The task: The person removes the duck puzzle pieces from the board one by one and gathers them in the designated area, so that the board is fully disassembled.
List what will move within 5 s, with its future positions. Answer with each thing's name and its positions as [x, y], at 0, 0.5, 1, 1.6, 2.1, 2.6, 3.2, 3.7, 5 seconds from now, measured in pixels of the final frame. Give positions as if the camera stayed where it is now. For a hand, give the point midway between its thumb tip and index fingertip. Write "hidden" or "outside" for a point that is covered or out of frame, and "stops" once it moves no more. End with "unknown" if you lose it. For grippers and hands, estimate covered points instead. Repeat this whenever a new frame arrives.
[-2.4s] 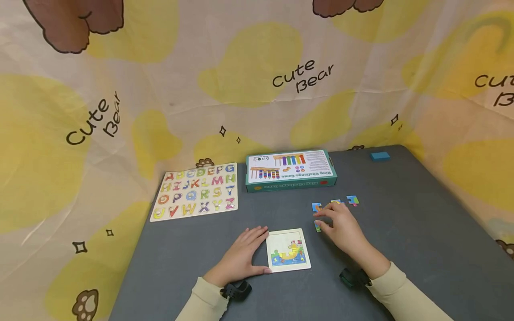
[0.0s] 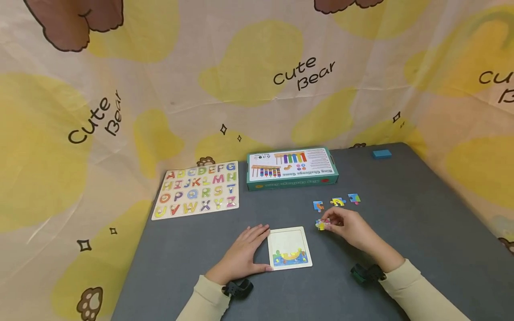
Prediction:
pink and yellow puzzle piece: [322, 224] [351, 214] [358, 216] stops
right hand: [321, 226] [353, 212] [360, 215] [360, 215] [343, 215] [315, 231] [292, 247] [279, 254] [275, 259]

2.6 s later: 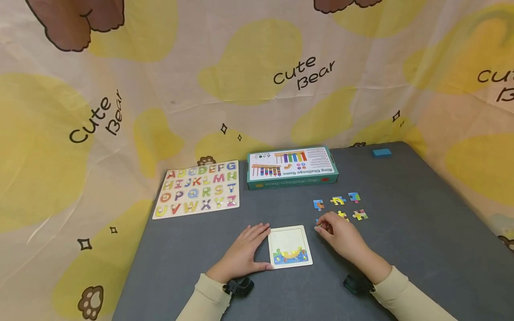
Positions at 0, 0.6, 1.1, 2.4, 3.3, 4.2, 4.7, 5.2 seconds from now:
green and blue corner puzzle piece: [279, 258] [279, 258] [279, 258] [278, 257] [280, 256] [285, 251] [312, 234] [328, 237]
right hand: [315, 230] [293, 245] [279, 252] [275, 258] [275, 257] [281, 249] [310, 232] [326, 235]

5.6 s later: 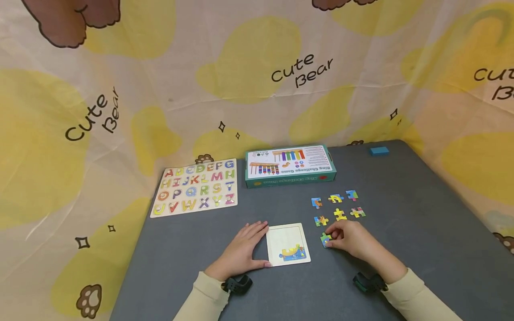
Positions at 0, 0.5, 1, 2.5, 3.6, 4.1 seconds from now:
yellow and blue edge puzzle piece: [288, 255] [288, 255] [288, 255] [288, 254] [292, 247] [319, 231]
right hand: [323, 242] [323, 244] [323, 245] [281, 256] [289, 250] [319, 235]

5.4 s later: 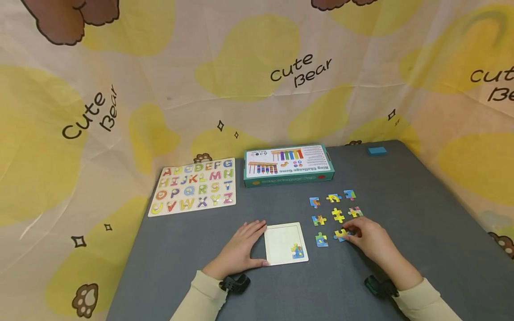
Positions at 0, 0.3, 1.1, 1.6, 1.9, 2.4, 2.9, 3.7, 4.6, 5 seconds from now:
blue and yellow corner puzzle piece: [297, 251] [297, 251] [297, 251] [297, 251] [297, 251] [298, 251] [299, 252] [306, 245] [357, 230] [358, 231]
right hand: [341, 235] [340, 237] [336, 237] [299, 241] [292, 247] [290, 251] [291, 257] [302, 243] [354, 230] [356, 234]

